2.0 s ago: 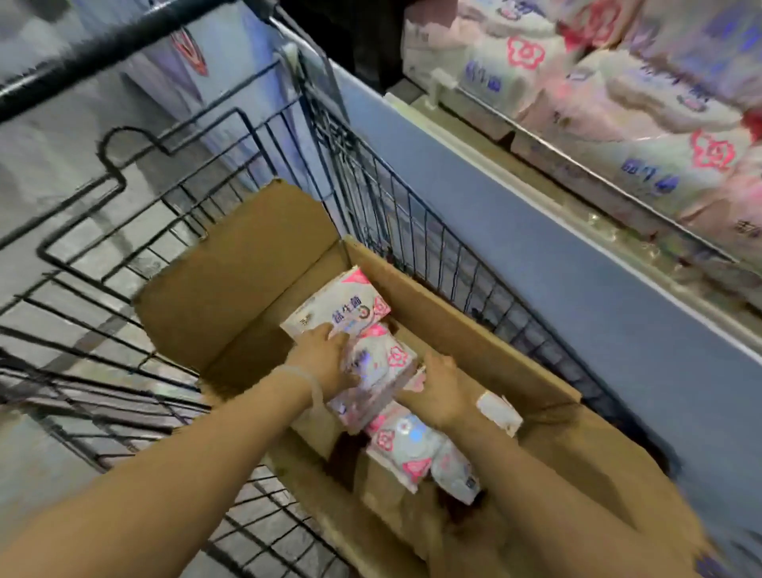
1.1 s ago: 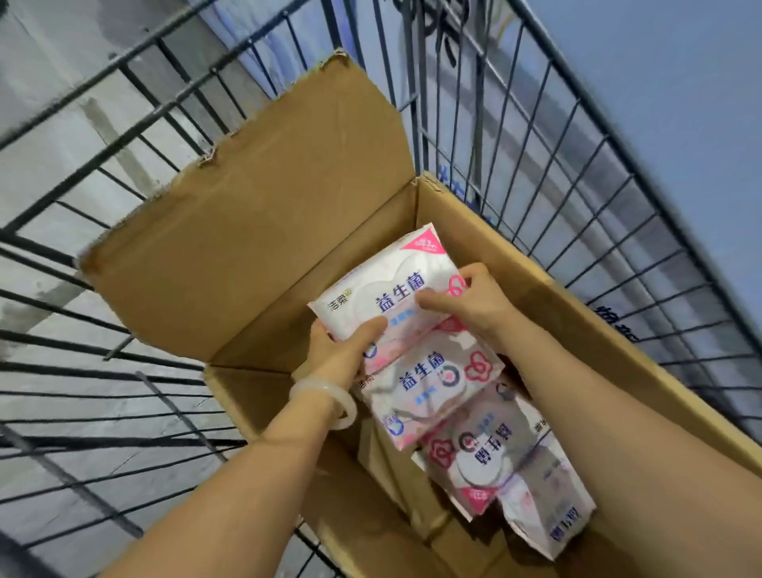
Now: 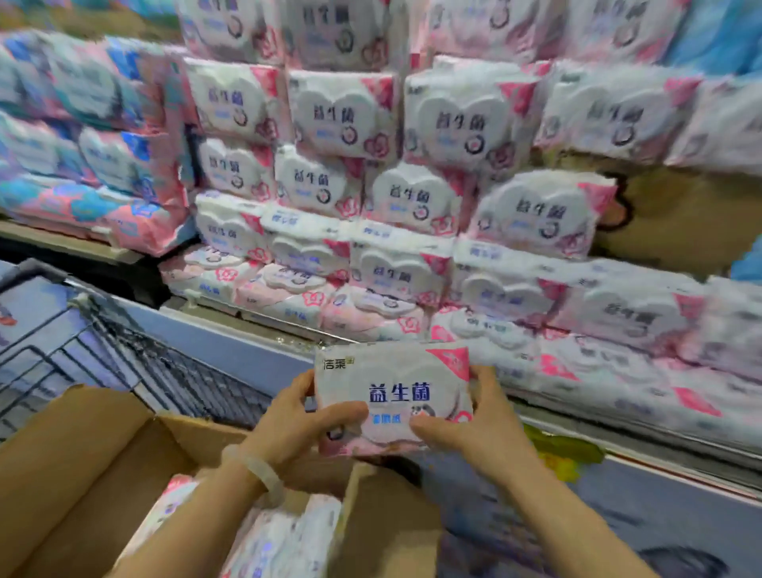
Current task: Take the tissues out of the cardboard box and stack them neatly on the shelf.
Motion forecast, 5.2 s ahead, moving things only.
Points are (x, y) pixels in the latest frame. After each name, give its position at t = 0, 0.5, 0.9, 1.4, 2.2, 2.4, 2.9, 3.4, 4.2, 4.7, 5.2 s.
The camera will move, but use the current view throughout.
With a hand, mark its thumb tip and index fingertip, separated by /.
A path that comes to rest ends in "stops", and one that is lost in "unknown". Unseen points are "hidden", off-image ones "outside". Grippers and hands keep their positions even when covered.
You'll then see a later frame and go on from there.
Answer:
white and pink tissue pack: (393, 397) (675, 305) (740, 248) (665, 230) (655, 235) stops
white and pink tissue pack: (208, 524) (208, 524) (208, 524) (208, 524) (208, 524) (208, 524) (208, 524) (198, 530) (208, 501) (356, 392) (648, 270)
left hand: (372, 413)/(351, 377) (660, 320)/(599, 264) (738, 264)/(703, 203) (662, 225)/(637, 187) (606, 296)/(587, 240) (480, 373)/(452, 318) (193, 572)/(148, 515) (172, 573)/(136, 557) (186, 493)/(171, 515) (338, 403)/(318, 369) (676, 276)/(669, 219)
right hand: (411, 426)/(444, 371) (727, 343)/outside (756, 284)/outside (699, 241)/(742, 210) (608, 293)/(595, 243) (504, 363)/(482, 318) (267, 522)/(250, 466) (208, 540)/(219, 481) (192, 495)/(212, 486) (373, 396)/(386, 376) (698, 266)/(697, 239)

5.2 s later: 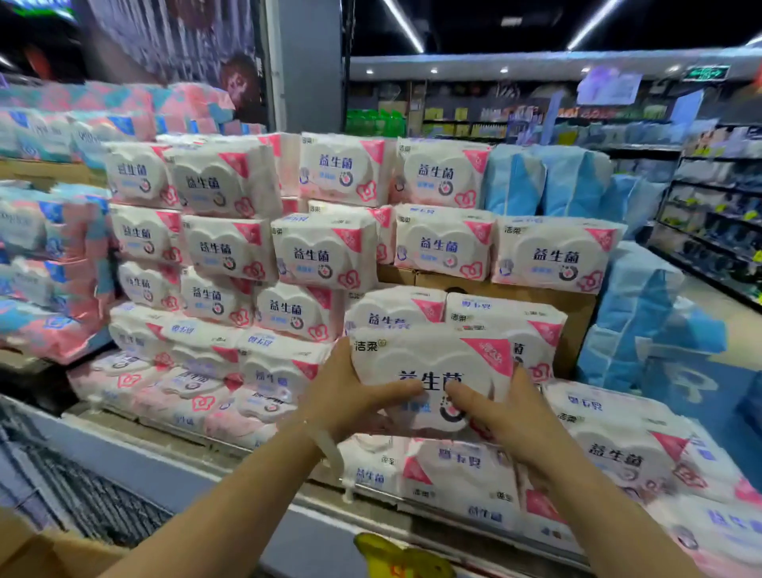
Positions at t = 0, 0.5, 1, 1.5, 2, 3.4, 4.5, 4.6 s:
white and pink tissue pack: (431, 381) (449, 241) (429, 263) (420, 261) (409, 263) stops
left hand: (422, 393)/(409, 346) (432, 246)/(385, 167) (409, 271)/(387, 213) (405, 293)/(389, 235) (162, 553)/(143, 476) outside outside outside
right hand: (442, 382)/(467, 354) (446, 255)/(486, 238) (426, 273)/(461, 262) (417, 284)/(450, 224) (231, 528)/(224, 458) outside outside outside

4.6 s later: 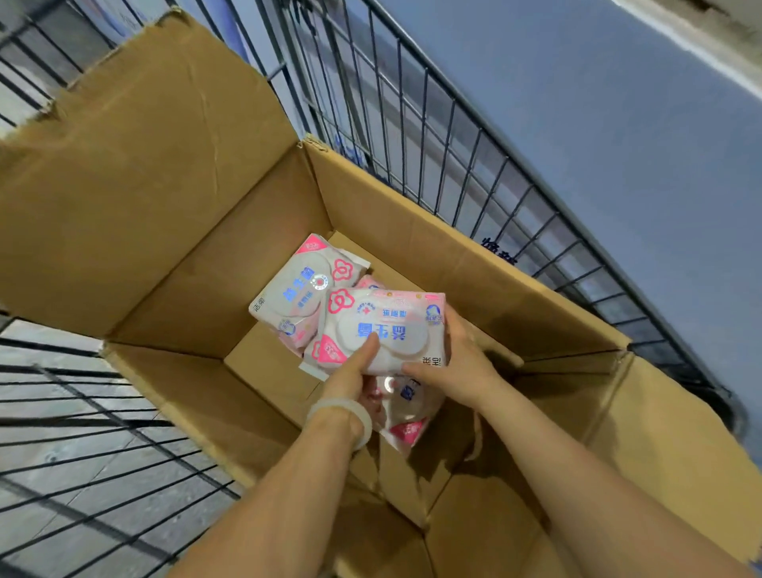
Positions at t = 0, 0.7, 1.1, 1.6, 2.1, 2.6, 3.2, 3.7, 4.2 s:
white and pink tissue pack: (381, 330) (407, 350) (392, 346) (477, 301) hidden hidden hidden hidden hidden
left hand: (387, 335)/(386, 347) (400, 355)/(369, 299) (403, 347)/(387, 360) (494, 332)/(465, 278) unknown
right hand: (397, 359)/(438, 300) (418, 343)/(430, 317) (398, 346)/(419, 321) (529, 352)/(526, 298) unknown

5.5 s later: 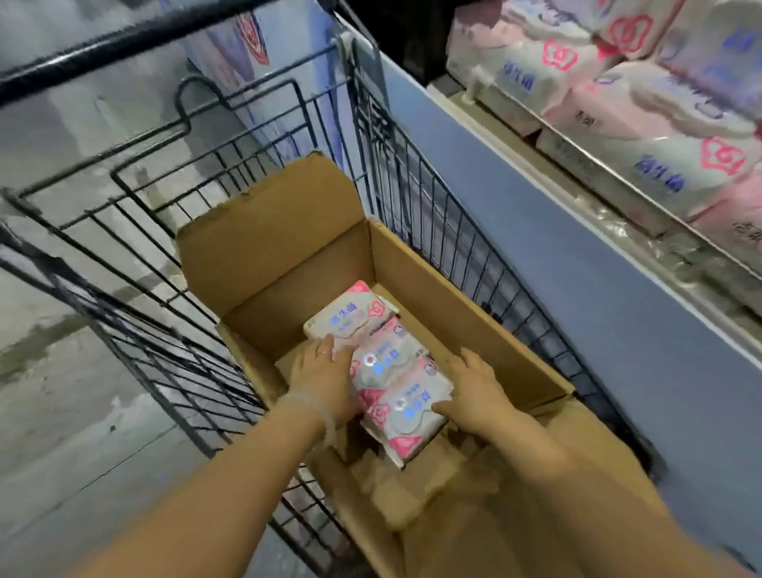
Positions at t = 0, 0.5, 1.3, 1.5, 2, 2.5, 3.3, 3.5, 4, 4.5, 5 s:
white and pink tissue pack: (411, 409) (417, 401) (449, 407) (448, 401) (442, 353) (653, 334) hidden hidden hidden hidden hidden
left hand: (367, 398)/(350, 340) (420, 392)/(417, 367) (457, 399)/(439, 364) (462, 395)/(435, 368) (434, 344)/(409, 338) (603, 319)/(610, 291) unknown
right hand: (429, 405)/(443, 350) (400, 410)/(440, 431) (441, 400)/(471, 441) (442, 395)/(467, 434) (446, 348)/(477, 354) (631, 352)/(745, 335) unknown

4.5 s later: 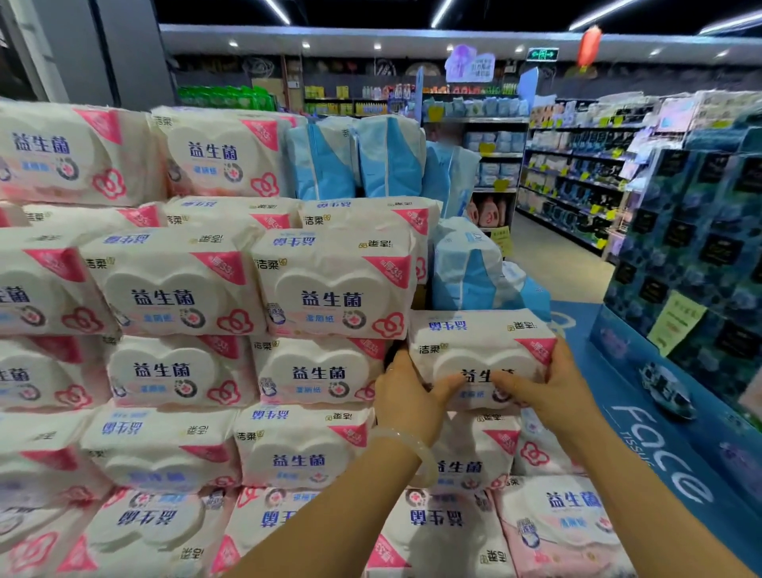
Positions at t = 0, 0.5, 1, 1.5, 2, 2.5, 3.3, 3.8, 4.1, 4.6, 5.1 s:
white and pink tissue pack: (480, 359) (471, 362) (470, 361) (455, 358) (461, 365) (461, 371) stops
left hand: (460, 371)/(423, 359) (443, 374)/(391, 315) (425, 348)/(402, 244) (412, 311)/(401, 245) (391, 406)/(376, 313) (323, 475)/(302, 382) outside outside outside outside outside
right hand: (494, 376)/(520, 330) (485, 376)/(516, 329) (490, 383)/(515, 336) (463, 375)/(503, 326) (442, 393)/(478, 315) (313, 451)/(309, 384) outside outside outside outside outside

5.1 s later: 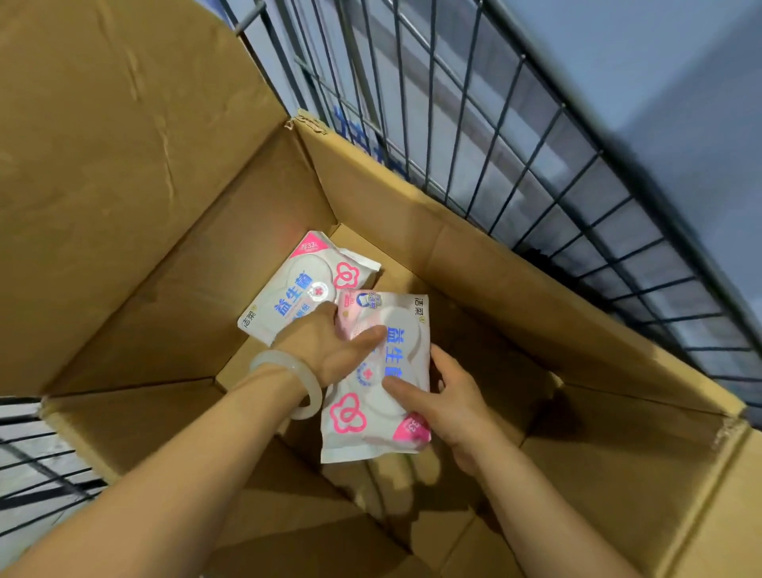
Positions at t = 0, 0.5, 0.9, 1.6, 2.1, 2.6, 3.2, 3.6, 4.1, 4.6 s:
white and pink tissue pack: (376, 374) (426, 377) (427, 384) hidden hidden hidden hidden hidden hidden hidden
left hand: (382, 327)/(348, 323) (387, 367)/(354, 363) (430, 363)/(413, 361) unknown
right hand: (379, 385)/(398, 343) (437, 382)/(500, 366) (428, 372)/(456, 368) unknown

